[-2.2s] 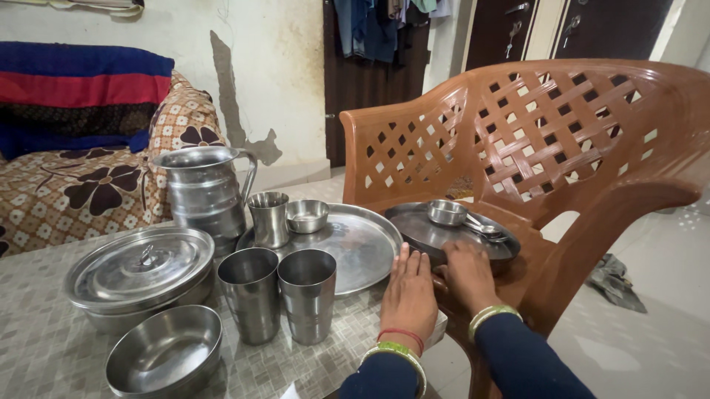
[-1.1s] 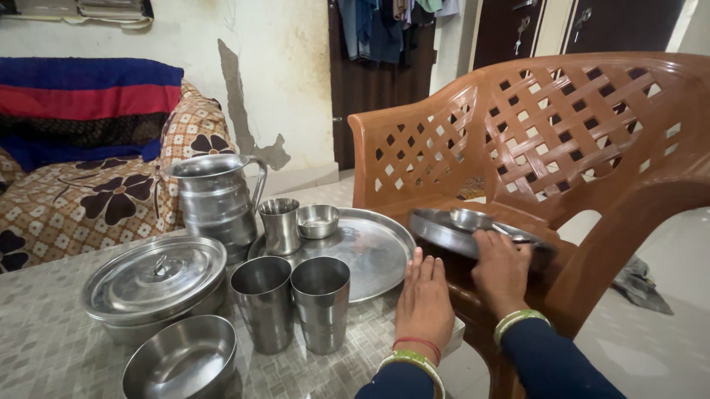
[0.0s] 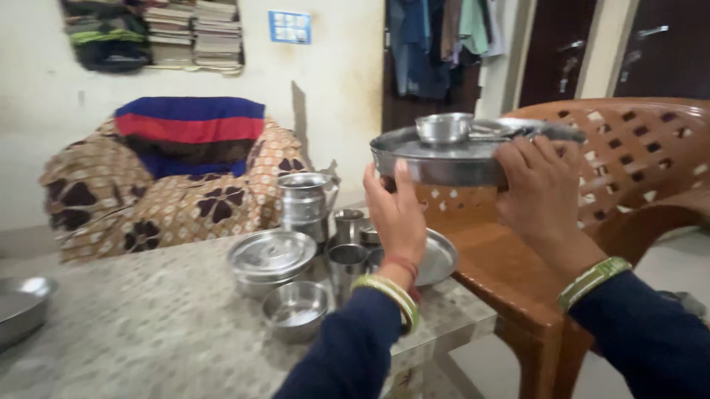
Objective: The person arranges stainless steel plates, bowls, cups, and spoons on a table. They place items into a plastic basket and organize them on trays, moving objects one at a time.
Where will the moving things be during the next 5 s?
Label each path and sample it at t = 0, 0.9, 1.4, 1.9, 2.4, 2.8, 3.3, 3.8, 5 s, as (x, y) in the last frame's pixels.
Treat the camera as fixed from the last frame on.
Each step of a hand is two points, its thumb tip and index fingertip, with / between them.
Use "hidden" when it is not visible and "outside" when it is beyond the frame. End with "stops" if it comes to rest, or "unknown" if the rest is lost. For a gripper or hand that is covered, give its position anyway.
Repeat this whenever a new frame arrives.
large steel plate: (472, 150) (108, 228) (118, 230) (143, 250) (148, 261) (159, 261) (152, 262) (152, 264) (104, 243)
large steel plate: (460, 173) outside (28, 268) (74, 282) (92, 293) (113, 298) (102, 298) (109, 298) (109, 298)
small steel bowl: (444, 129) (85, 208) (87, 202) (121, 228) (119, 240) (123, 237) (123, 237) (129, 242) (89, 205)
bunch of steel spoons: (505, 131) (147, 209) (143, 201) (169, 227) (167, 240) (168, 237) (168, 237) (175, 242) (145, 214)
left hand: (400, 163)/(373, 158) (23, 236)/(15, 230) (62, 262)/(57, 259) (87, 279)/(86, 276) (107, 287)/(88, 289) (130, 290)/(90, 294) (132, 286)/(80, 293) (121, 287)/(75, 293) (65, 264)/(6, 274)
right hand: (505, 179)/(499, 160) (155, 254)/(129, 237) (162, 261)/(141, 252) (167, 280)/(152, 273) (168, 301)/(155, 282) (172, 300)/(162, 292) (164, 293)/(156, 288) (170, 291)/(159, 284) (159, 284)/(134, 277)

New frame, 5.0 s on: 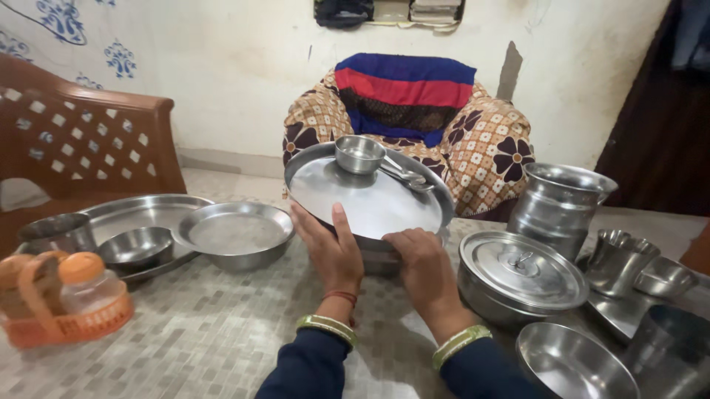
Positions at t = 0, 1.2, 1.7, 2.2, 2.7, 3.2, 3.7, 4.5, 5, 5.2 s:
large steel plate: (368, 196) hidden hidden outside outside outside outside outside outside outside
large steel plate: (379, 257) (379, 257) (379, 257) (379, 257) (375, 232) (374, 228) (363, 230) (368, 241) stops
small steel bowl: (359, 154) (270, 311) (277, 342) (296, 305) stops
bunch of steel spoons: (405, 175) (409, 384) (406, 395) (416, 367) stops
left hand: (339, 209)/(293, 202) outside/(144, 383) outside (209, 343)/(203, 314) (221, 326)/(229, 296) (221, 334)/(235, 301) (220, 333)/(234, 302) (221, 326)/(230, 301) (228, 315)/(235, 296) (226, 304)/(221, 285)
right hand: (406, 254)/(387, 239) outside outside outside (406, 281)/(408, 248) (385, 264)/(382, 259) (385, 265)/(379, 260) (407, 288)/(405, 273) (434, 319)/(415, 294) (454, 317)/(430, 292)

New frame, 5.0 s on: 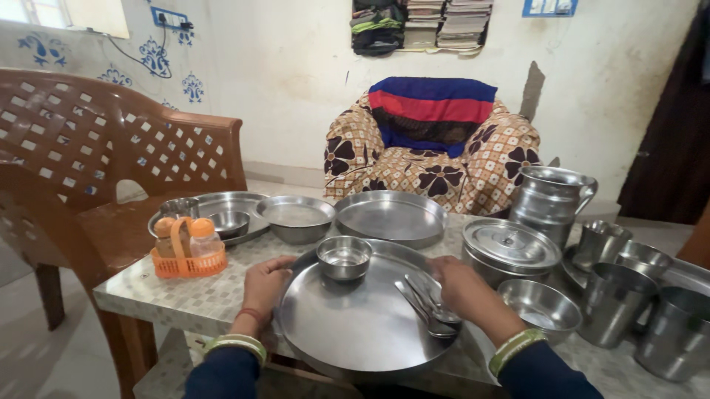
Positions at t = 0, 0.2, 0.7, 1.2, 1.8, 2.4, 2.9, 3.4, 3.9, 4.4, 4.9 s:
small steel bowl: (344, 258) (344, 258) (344, 258) (344, 258) (350, 255) (341, 262) (321, 273) (317, 268) (506, 268) (541, 305) (525, 293)
wide steel bowl: (540, 309) (540, 309) (540, 309) (540, 309) (540, 309) (540, 309) (540, 309) (540, 309) (578, 337) (614, 363) (564, 349)
bunch of steel spoons: (427, 306) (427, 306) (427, 306) (427, 306) (427, 307) (415, 293) (416, 294) (418, 303) (422, 301) stops
left hand: (288, 271)/(293, 259) (287, 263)/(283, 250) (410, 242)/(410, 220) (457, 260)/(461, 242) (359, 278)/(364, 261) (343, 288)/(338, 275) (314, 301)/(306, 289) (329, 297)/(328, 285) (493, 305)/(493, 295) (524, 328)/(535, 325) (519, 306)/(517, 300)
right hand: (442, 279)/(429, 262) (455, 271)/(438, 255) (498, 259)/(483, 241) (538, 234)/(536, 217) (431, 296)/(430, 275) (420, 319)/(419, 300) (424, 318)/(422, 303) (423, 297)/(424, 277) (512, 319)/(506, 281) outside outside/(611, 384)

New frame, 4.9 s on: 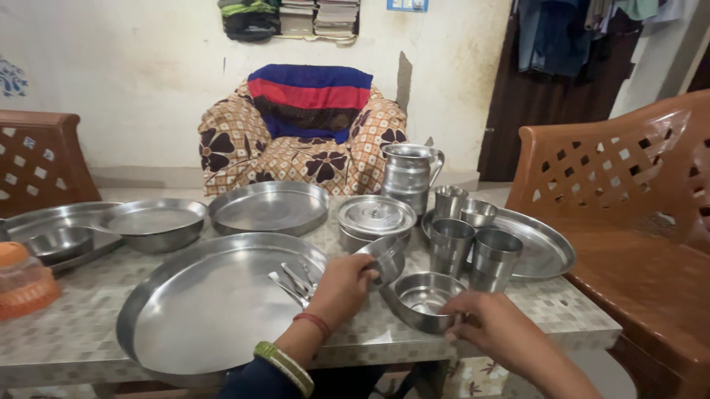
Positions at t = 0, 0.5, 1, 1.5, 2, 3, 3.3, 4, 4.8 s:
small steel bowl: (383, 259) (383, 255) (318, 221) (200, 269) stops
small steel bowl: hidden hidden (327, 254) (289, 266) (297, 266) (298, 194) (318, 205) (312, 208) (304, 211)
small steel bowl: hidden hidden (336, 271) (296, 283) (302, 283) (346, 231) (345, 230) (338, 229) (405, 261)
left hand: (375, 272)/(375, 267) (370, 273)/(373, 267) (301, 236)/(308, 239) (200, 279)/(203, 269) (272, 279)/(281, 275) (295, 202)/(302, 199) (314, 209)/(317, 209) (324, 200)/(329, 192) (359, 236)/(368, 228)
right hand: (444, 338)/(443, 321) (357, 299)/(390, 205) (302, 281)/(354, 218) (269, 299)/(310, 258) (269, 297)/(319, 238) (325, 249)/(353, 244) (325, 249)/(350, 247) (319, 247)/(344, 241) (384, 291)/(415, 284)

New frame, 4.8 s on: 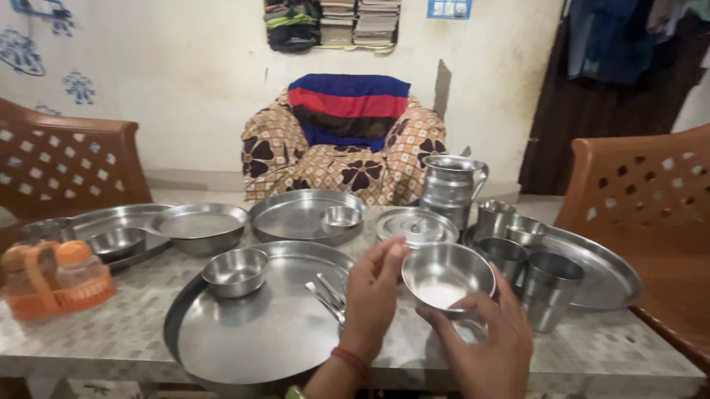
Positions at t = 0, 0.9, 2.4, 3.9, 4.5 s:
small steel bowl: (447, 279) (452, 308) (468, 311) stops
bunch of steel spoons: (328, 297) (328, 297) (323, 298) (180, 274) (138, 302)
steel spoon: hidden hidden hidden (325, 263) (273, 251)
left hand: (398, 250)/(407, 242) (398, 298)/(396, 273) (267, 277)/(266, 268) (168, 266)/(181, 261) (127, 291)/(144, 294)
right hand: (424, 311)/(458, 304) (436, 330)/(454, 308) (348, 309)/(348, 305) (324, 259)/(323, 264) (279, 240)/(280, 244)

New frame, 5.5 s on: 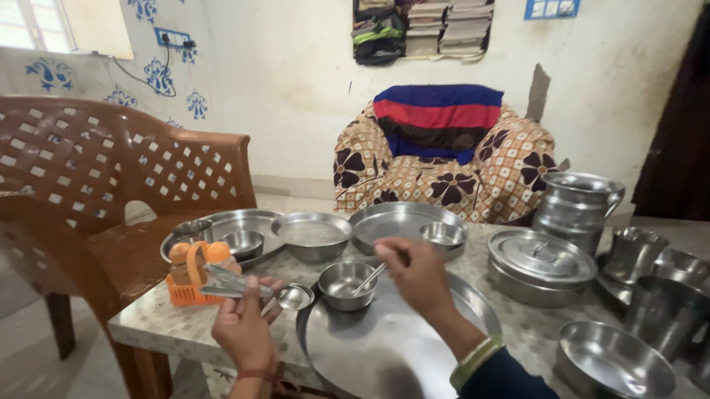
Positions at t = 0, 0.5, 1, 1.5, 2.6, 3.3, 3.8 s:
bunch of steel spoons: (255, 289) (394, 287) (399, 278) (397, 290) (501, 331) (610, 222) (627, 216)
steel spoon: hidden hidden (477, 221) (447, 240) (456, 234) stops
steel spoon: hidden hidden hidden hidden hidden outside (685, 263)
left hand: (256, 278)/(262, 276) (398, 269)/(404, 265) (401, 261)/(404, 259) (398, 269)/(403, 269) (510, 304)/(518, 309) (628, 208)/(627, 212) (638, 205)/(645, 204)
right hand: (382, 246)/(380, 241) (398, 249)/(399, 258) (503, 219)/(491, 217) (463, 239)/(462, 236) (507, 281)/(493, 288) outside outside

